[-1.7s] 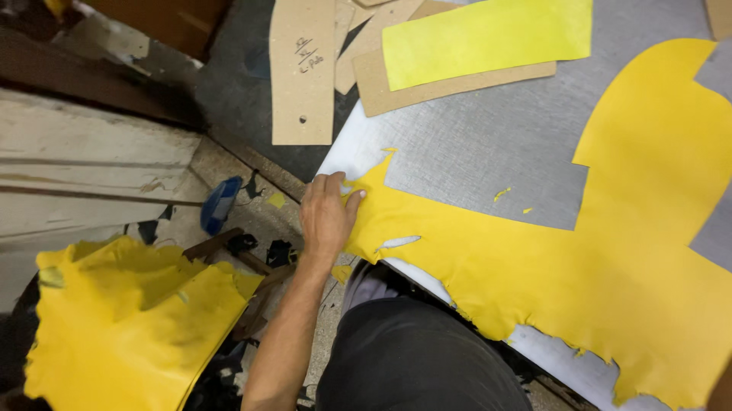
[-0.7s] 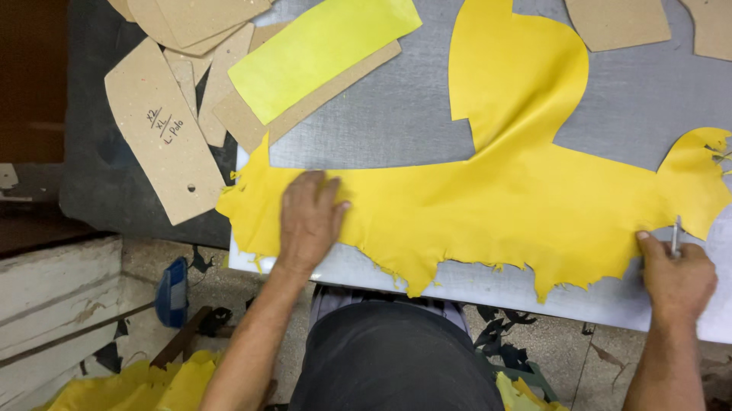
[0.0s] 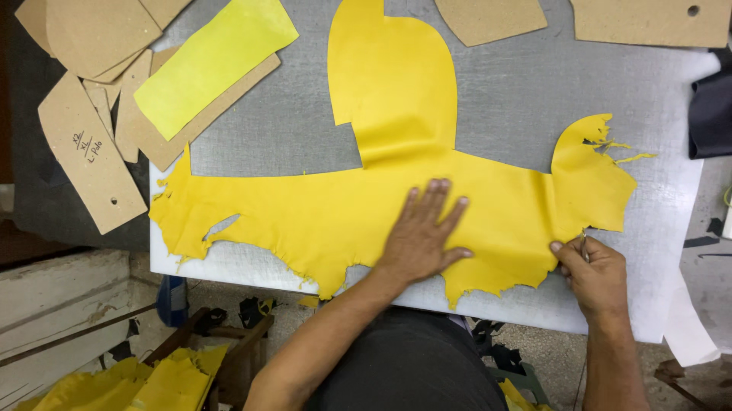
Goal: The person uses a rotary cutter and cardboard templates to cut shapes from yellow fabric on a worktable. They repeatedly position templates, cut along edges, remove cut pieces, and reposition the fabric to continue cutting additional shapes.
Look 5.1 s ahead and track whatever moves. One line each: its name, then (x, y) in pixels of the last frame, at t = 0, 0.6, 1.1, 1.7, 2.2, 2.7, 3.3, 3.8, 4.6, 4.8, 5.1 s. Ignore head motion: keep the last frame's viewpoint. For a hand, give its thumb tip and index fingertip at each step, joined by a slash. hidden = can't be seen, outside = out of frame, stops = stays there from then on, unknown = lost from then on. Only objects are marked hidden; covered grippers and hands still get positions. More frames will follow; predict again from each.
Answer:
large yellow leather piece: (400, 211) (412, 204) (415, 207) (424, 204) (367, 273) (347, 263) (367, 196) (381, 201) (372, 204) (371, 203) (380, 200)
metal cutting knife: (582, 245) (634, 194) (650, 185) (603, 236) (567, 275) (419, 163) (585, 226) (579, 247) (593, 262) (594, 258) (592, 254)
left hand: (470, 254)/(458, 197) (394, 228)/(379, 181) (283, 242)/(263, 249) (303, 240)/(292, 248) (224, 284)/(198, 277) (207, 270)/(196, 263) (378, 108)/(356, 54) (372, 187)/(348, 144) (540, 269)/(543, 214) (548, 284)/(563, 231) (417, 213)/(403, 163)
right hand: (557, 244)/(561, 257) (607, 208)/(635, 204) (607, 183)/(633, 186) (607, 178)/(616, 187) (554, 282)/(569, 271) (408, 180)/(428, 175) (555, 220)/(555, 229) (565, 232)/(569, 234) (588, 241)/(593, 247) stops

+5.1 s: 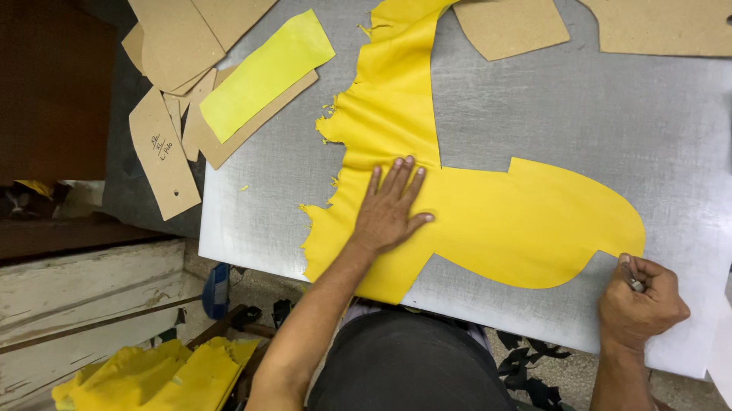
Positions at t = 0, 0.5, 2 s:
metal cutting knife: (633, 279) (639, 260) (630, 242)
left hand: (439, 221)/(428, 172) (396, 80)/(370, 44) (412, 213)/(388, 171)
right hand: (628, 267)/(633, 270) (635, 256)/(657, 260) (636, 250)/(645, 260)

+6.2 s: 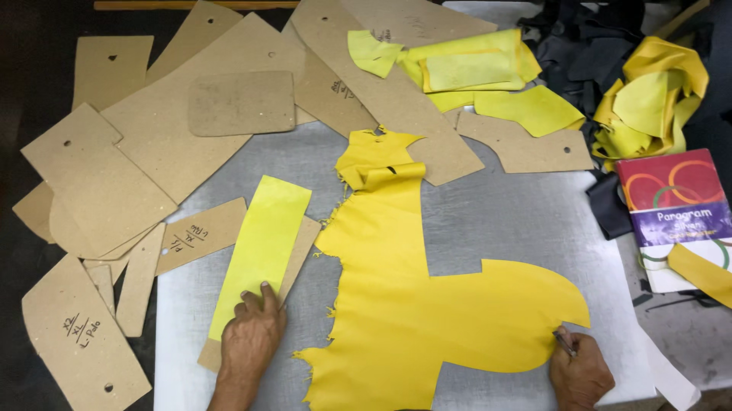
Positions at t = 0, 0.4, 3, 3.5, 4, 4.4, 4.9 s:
metal cutting knife: (565, 342) (563, 343) hidden hidden hidden (575, 333) (566, 326)
long cardboard template with hole: (274, 291) (275, 286) (275, 318) stops
lime-yellow rectangular leather piece: (261, 253) (260, 247) (256, 281) stops
curved cardboard template marked XL L-Polo: (84, 337) (84, 337) (84, 337) (67, 338) (25, 389) (57, 384) (54, 384)
stack of large cardboard templates: (154, 143) (154, 143) (145, 129) (108, 203) stops
left hand: (282, 306)/(261, 285) (282, 304)/(255, 279) (14, 204)/outside (145, 335)/(67, 334) (101, 395)/(33, 389) outside/(77, 397) outside

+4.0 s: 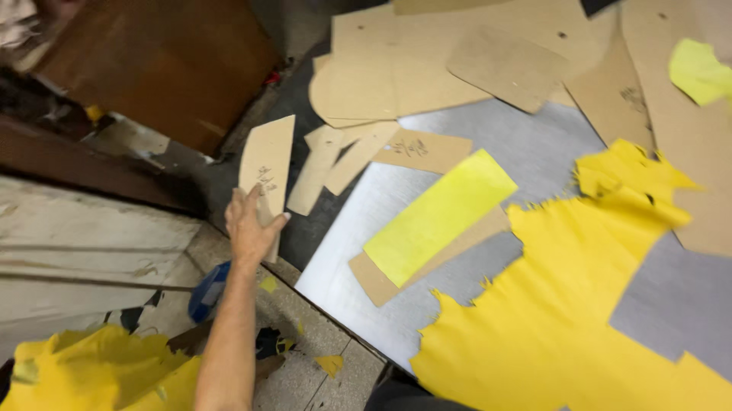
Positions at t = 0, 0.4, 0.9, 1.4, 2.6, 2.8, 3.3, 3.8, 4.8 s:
large yellow leather piece: (560, 331) (560, 331) (547, 345) (549, 348) (615, 373) (615, 373) (615, 373) (615, 373) (549, 348)
long cardboard template with hole: (440, 255) (440, 255) (440, 255) (440, 255) (476, 280) outside (613, 384) (636, 393) (632, 375)
curved cardboard template marked XL L-Polo: (265, 183) (278, 193) (271, 191) stops
left hand: (285, 220)/(257, 187) (288, 239)/(275, 210) (388, 354)/(361, 333) (414, 395)/(416, 399) (387, 319)/(400, 309) (455, 389)/(478, 387) (519, 356)/(542, 350) (517, 355)/(530, 338) (423, 382)/(383, 352)

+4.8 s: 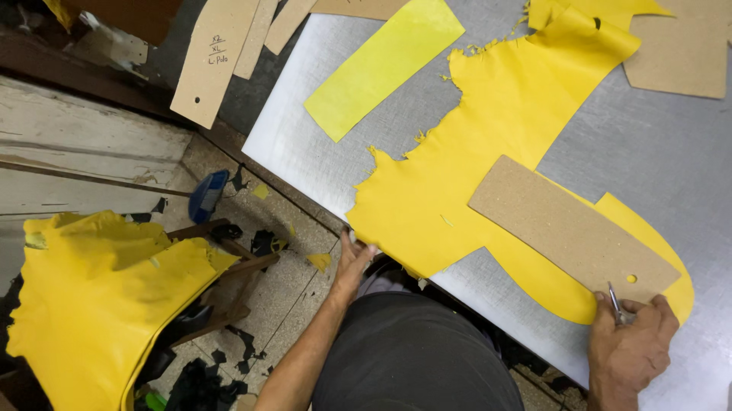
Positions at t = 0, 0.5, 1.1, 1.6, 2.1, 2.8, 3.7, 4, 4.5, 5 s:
large yellow leather piece: (469, 183) (468, 183) (461, 189) (487, 167) (487, 167) (487, 167) (483, 201) (477, 205) (480, 206) (419, 238)
metal cutting knife: (616, 304) (613, 298) (613, 296) (586, 283) (539, 231) (570, 77) (700, 337) (697, 333) (691, 326) (573, 382)
long cardboard template with hole: (572, 232) (570, 227) (561, 231) (531, 242) (483, 223) (528, 121) (536, 113) (536, 113) (536, 113) (475, 162)
left hand: (374, 244)/(343, 224) (379, 266)/(376, 239) (378, 259)/(361, 226) (364, 245)/(342, 215) (425, 274)/(431, 231) (483, 201)/(483, 158) (371, 202)/(362, 190) (368, 194)/(359, 185) (371, 197)/(360, 180) (315, 220)/(307, 213)
right hand: (602, 301)/(628, 312) (601, 293)/(631, 295) (601, 293)/(634, 285) (568, 283)/(610, 268) (553, 241)/(557, 202) (589, 100)/(579, 64) (670, 329)/(695, 349) (667, 314)/(676, 325) (659, 312)/(675, 328) (559, 376)/(562, 373)

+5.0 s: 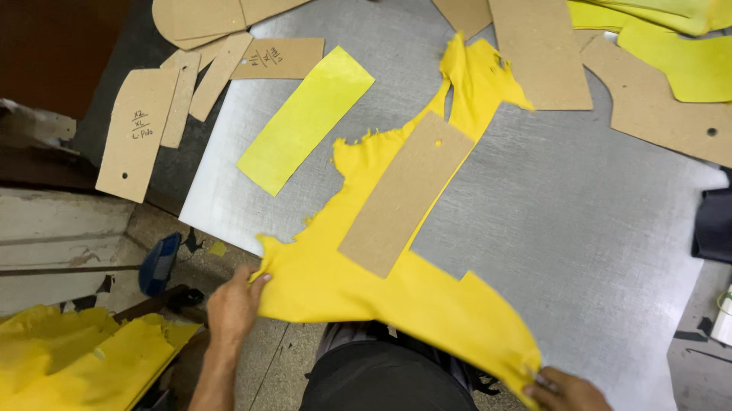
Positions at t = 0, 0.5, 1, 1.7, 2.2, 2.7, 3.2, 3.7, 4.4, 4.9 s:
large yellow leather piece: (372, 274) (315, 241) (397, 207) (455, 243) stops
metal cutting knife: (544, 382) (501, 102) (516, 228) outside (536, 410) outside outside (639, 399) (543, 347) (550, 348)
long cardboard template with hole: (407, 194) (365, 217) (470, 234) (461, 331) (463, 341) outside (706, 401) (537, 302) (522, 258) (527, 261)
left hand: (267, 275)/(259, 270) (217, 245)/(209, 245) (365, 159)/(360, 156) (367, 283)/(371, 266) (359, 305)/(368, 299) (492, 296)/(492, 236) (554, 384)/(586, 326) (411, 215)/(413, 171) (420, 246)/(442, 199) (416, 247)/(444, 204)
right hand: (531, 380)/(534, 376) (478, 124)/(507, 119) (686, 335)/(706, 331) (511, 394)/(517, 385) (511, 395)/(515, 387) outside outside (589, 375)/(598, 372) (551, 338)/(563, 327) (555, 335)/(561, 330)

